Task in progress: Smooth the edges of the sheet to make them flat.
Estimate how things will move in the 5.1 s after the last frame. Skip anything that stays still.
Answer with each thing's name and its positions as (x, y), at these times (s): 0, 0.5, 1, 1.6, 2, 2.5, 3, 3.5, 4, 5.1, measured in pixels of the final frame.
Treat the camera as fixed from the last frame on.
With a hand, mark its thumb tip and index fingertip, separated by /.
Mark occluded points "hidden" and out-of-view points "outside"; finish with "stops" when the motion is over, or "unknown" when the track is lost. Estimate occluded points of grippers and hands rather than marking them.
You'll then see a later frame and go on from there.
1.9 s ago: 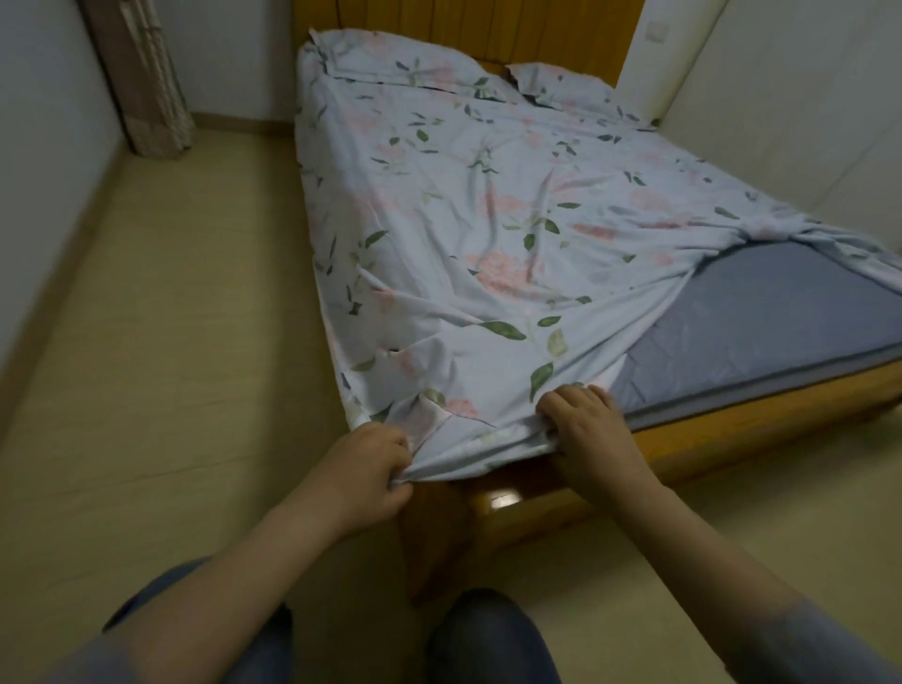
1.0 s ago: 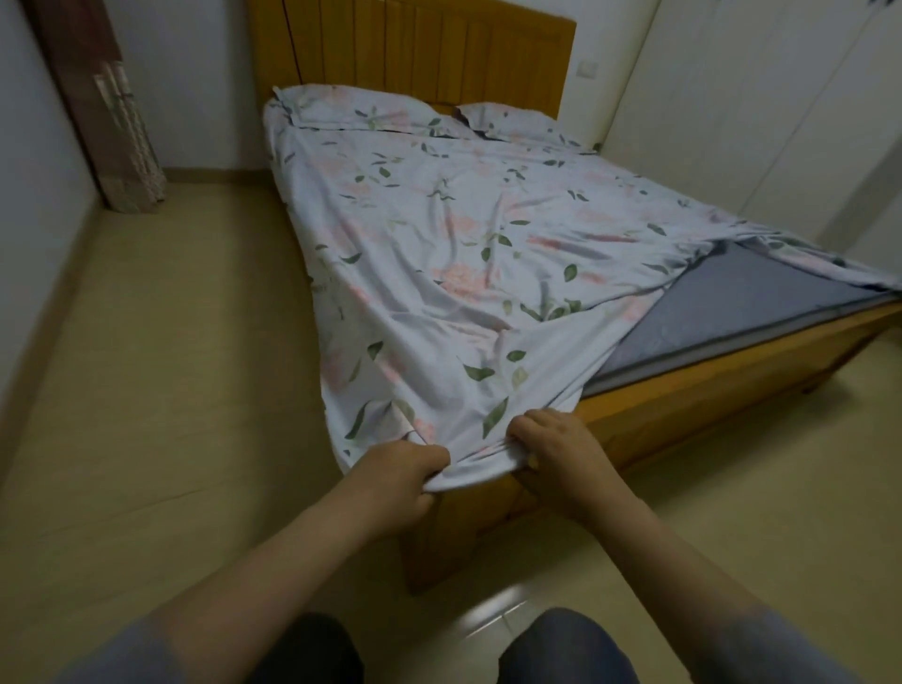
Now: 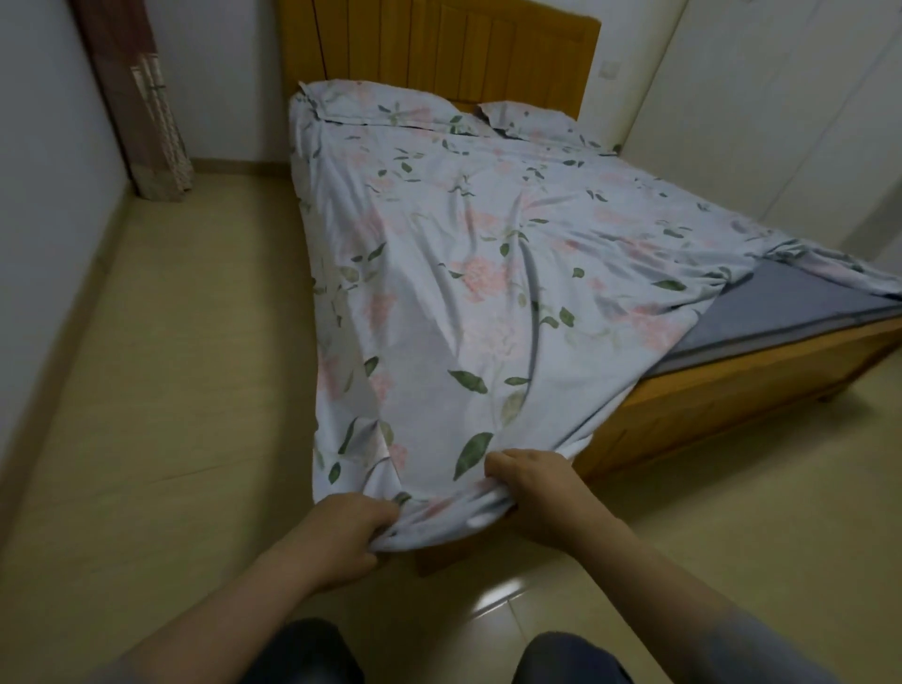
floral bed sheet: (493, 248) (515, 311) (556, 314) (570, 313) (568, 308) (554, 305) (552, 307) (555, 315) (568, 322) (577, 339)
left hand: (390, 545)/(390, 543) (470, 535)/(444, 504) (553, 518)/(530, 471) (563, 498)/(535, 446) (497, 419)/(497, 429) (546, 431)/(524, 415) (494, 411)/(496, 425) (493, 418)/(471, 443) (529, 437)/(531, 425) (562, 556)/(542, 539)
right hand: (490, 498)/(484, 478) (515, 505)/(506, 464) (574, 487)/(572, 458) (593, 424)/(588, 413) (581, 421)/(584, 383) (530, 418)/(530, 367) (522, 436)/(525, 404) (562, 409)/(553, 413) (587, 390)/(592, 419) (608, 483)/(607, 479)

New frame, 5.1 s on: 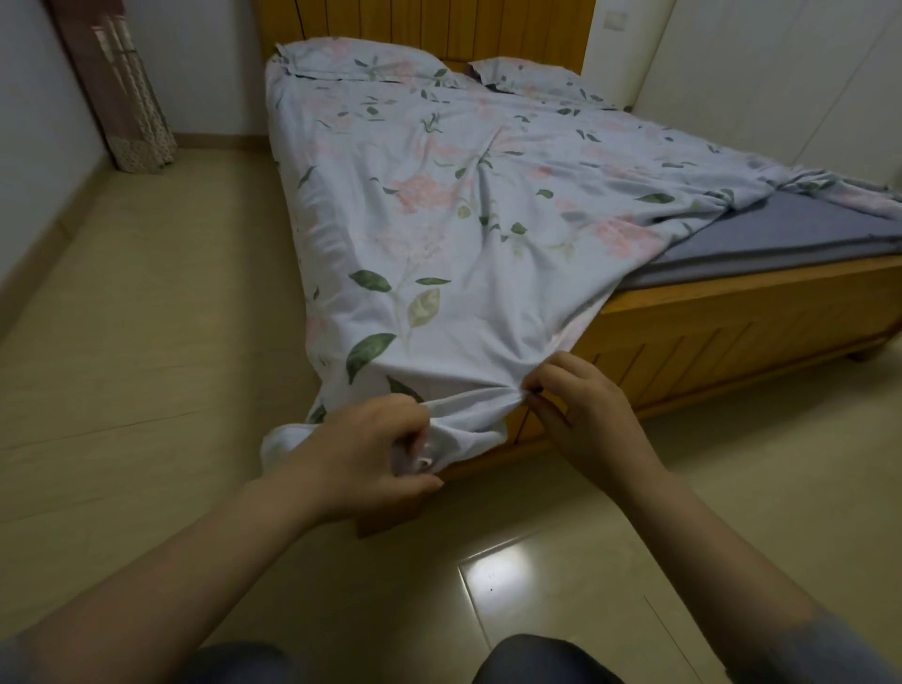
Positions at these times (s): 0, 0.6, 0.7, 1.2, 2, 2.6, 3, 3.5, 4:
floral bed sheet: (465, 190) (468, 202) (470, 204) (471, 209) (503, 210) (540, 204) (585, 209) (600, 216) (568, 176)
left hand: (443, 479)/(416, 456) (453, 504)/(415, 472) (449, 455)/(402, 467) (468, 480)/(430, 501) (430, 529)/(393, 537) (588, 486)/(553, 485) (551, 474)/(527, 479) (643, 503)/(626, 468) (619, 385)/(612, 393)
right hand: (526, 396)/(525, 390) (505, 379)/(499, 408) (511, 380)/(504, 403) (507, 401)/(506, 384) (587, 477)/(602, 486) (624, 470)/(614, 439) (692, 489)/(728, 510) (731, 440)/(740, 442) (689, 400)/(685, 384)

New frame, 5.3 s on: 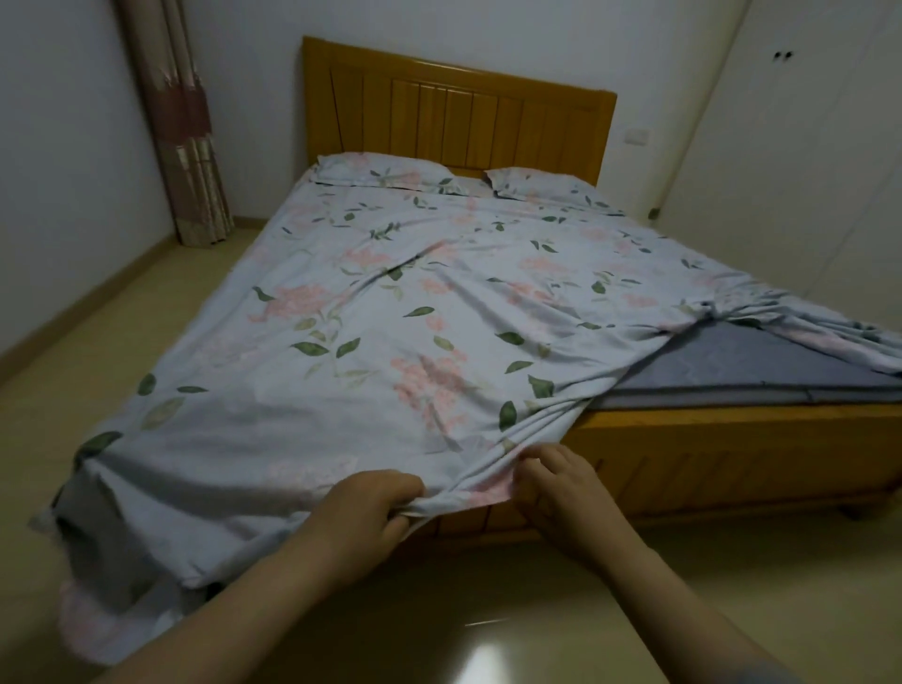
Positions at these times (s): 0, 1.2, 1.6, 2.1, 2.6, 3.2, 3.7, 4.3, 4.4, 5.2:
floral bed sheet: (423, 289) (456, 304) (459, 306) (459, 307) (452, 306) (456, 304) (459, 306) (476, 301) (489, 308) (624, 338)
left hand: (416, 501)/(413, 509) (391, 551)/(391, 563) (431, 625)/(414, 543) (369, 559)/(395, 516) (385, 602)/(358, 598) (510, 550)/(521, 500) (494, 548)/(487, 560) (493, 493)/(497, 505) (533, 515)/(546, 514) (729, 589)/(721, 594)
right hand: (520, 505)/(510, 477) (584, 538)/(580, 531) (579, 533)/(573, 512) (587, 551)/(578, 548) (576, 570)/(569, 559) (545, 531)/(551, 527) (620, 506)/(619, 498) (716, 494)/(705, 482) (722, 518)/(722, 515) (830, 550)/(818, 545)

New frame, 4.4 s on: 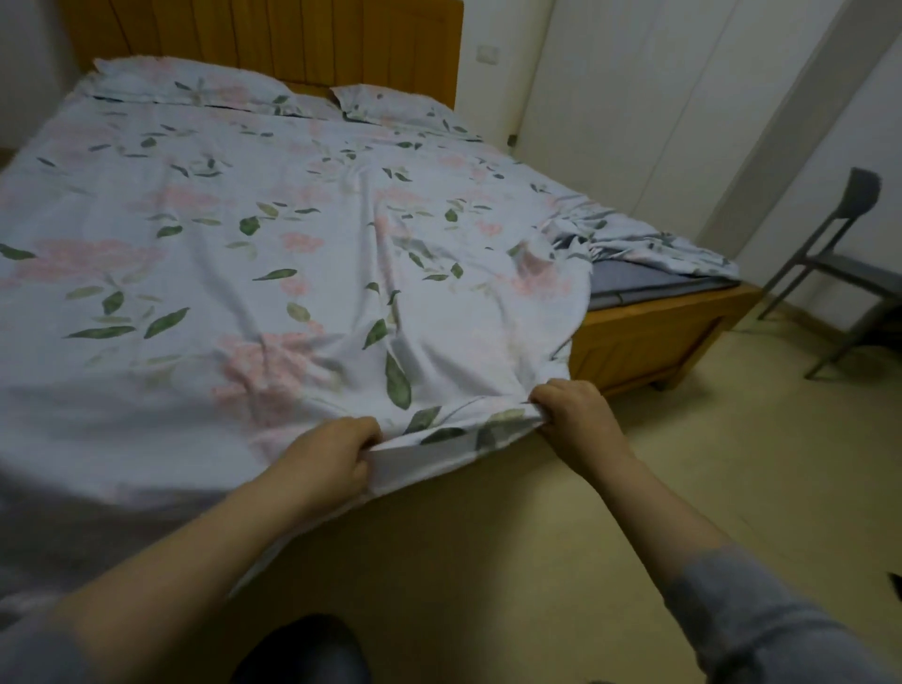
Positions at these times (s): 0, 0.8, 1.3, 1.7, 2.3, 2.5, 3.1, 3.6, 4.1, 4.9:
floral bed sheet: (293, 243) (425, 261) (421, 252) (414, 243) (418, 242) (430, 243) (500, 242) (487, 237) (496, 219) (582, 245)
left hand: (368, 452)/(383, 448) (531, 476)/(528, 481) (569, 483)/(563, 446) (615, 436)/(594, 443) (568, 436)/(558, 445) (588, 448)/(587, 450) (676, 427)/(666, 436) (656, 416)/(648, 410) (694, 366)/(690, 381) (734, 397)/(714, 372)
right hand: (538, 415)/(538, 413) (615, 422)/(607, 421) (628, 430)/(635, 435) (637, 433)/(640, 428) (679, 414)/(679, 410) (693, 418)/(690, 417) (722, 417)/(718, 411) (706, 372)/(706, 382) (708, 389)/(711, 380) (752, 355)/(745, 354)

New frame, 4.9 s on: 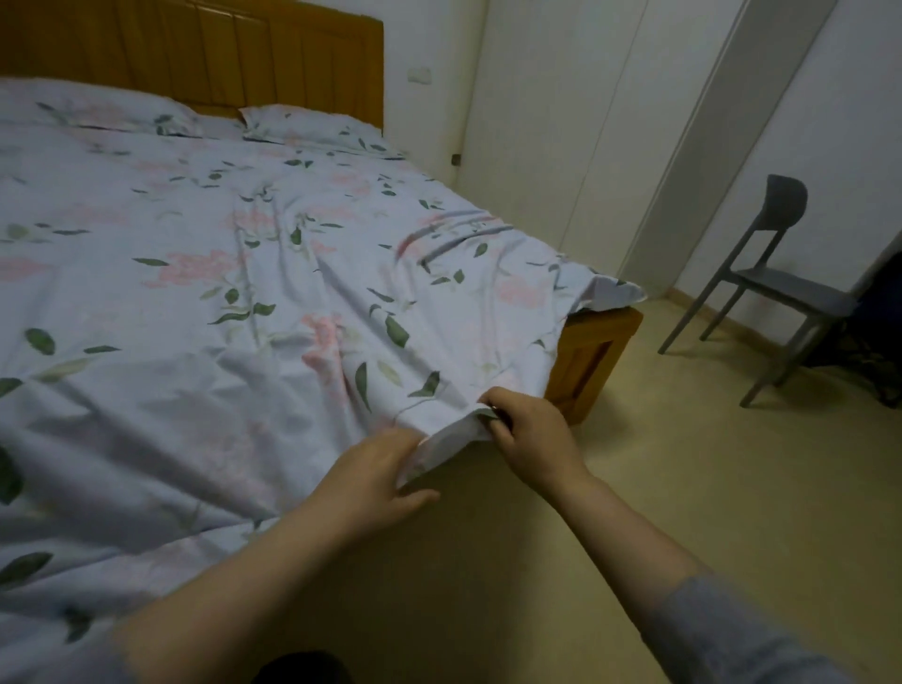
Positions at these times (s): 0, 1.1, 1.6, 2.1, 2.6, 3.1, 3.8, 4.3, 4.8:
floral bed sheet: (141, 271) (214, 272) (292, 260) (325, 249) (347, 229) (399, 230) (452, 254) (453, 245) (463, 248)
left hand: (439, 480)/(432, 439) (496, 471)/(487, 466) (544, 440)/(552, 443) (540, 425)/(535, 433) (558, 386)/(557, 393) (550, 373)/(541, 373) (598, 360)/(597, 366) (600, 363)/(605, 363) (612, 376)/(608, 381)
right hand: (485, 414)/(478, 413) (568, 418)/(568, 429) (589, 411)/(577, 397) (621, 382)/(619, 389) (616, 407)/(612, 403) (624, 359)/(617, 361) (645, 359)/(634, 333) (637, 336)/(631, 335) (646, 365)/(639, 363)

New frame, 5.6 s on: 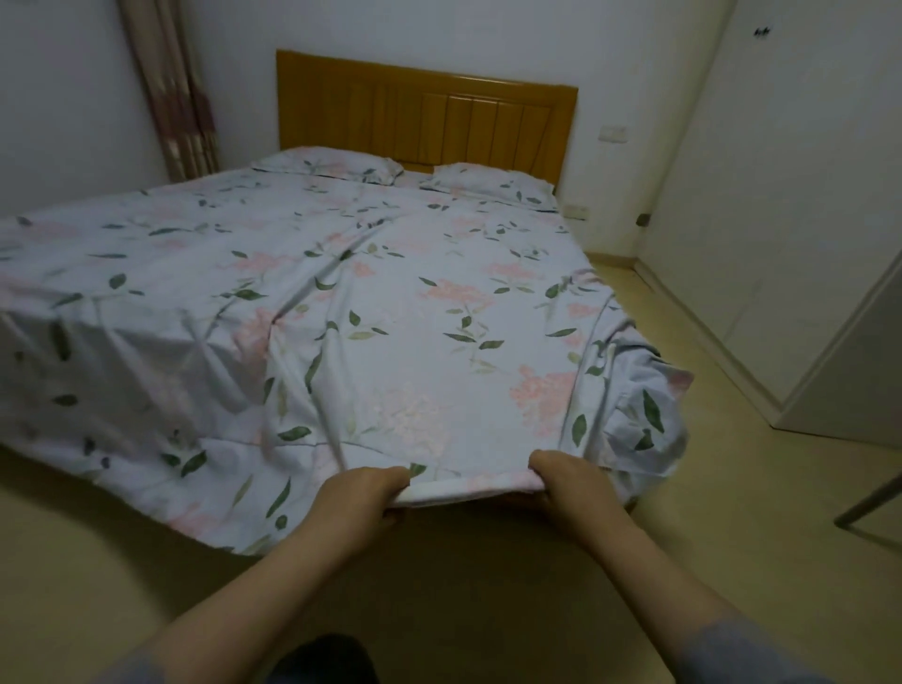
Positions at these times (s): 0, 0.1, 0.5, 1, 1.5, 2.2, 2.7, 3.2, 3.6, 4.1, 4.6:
floral bed sheet: (282, 275) (282, 279) (281, 273) (329, 273) (388, 284) (431, 279) (425, 254) (432, 247) (491, 260) (547, 277) (501, 280)
left hand: (409, 495)/(408, 487) (419, 497)/(417, 486) (432, 509)/(428, 502) (538, 499)/(527, 498) (561, 528)/(565, 520) (615, 497)/(608, 486) (582, 418)/(578, 416) (590, 388)/(589, 382) (633, 412)/(619, 392) (679, 425)/(656, 406) (630, 432)/(604, 407)
right hand: (529, 476)/(534, 481) (541, 465)/(545, 476) (554, 482)/(562, 491) (627, 487)/(615, 469) (715, 578)/(700, 568) (715, 501)/(708, 489) (681, 426)/(677, 428) (676, 406)/(672, 408) (678, 416)/(679, 411) (754, 460)/(769, 469) (664, 428)/(667, 407)

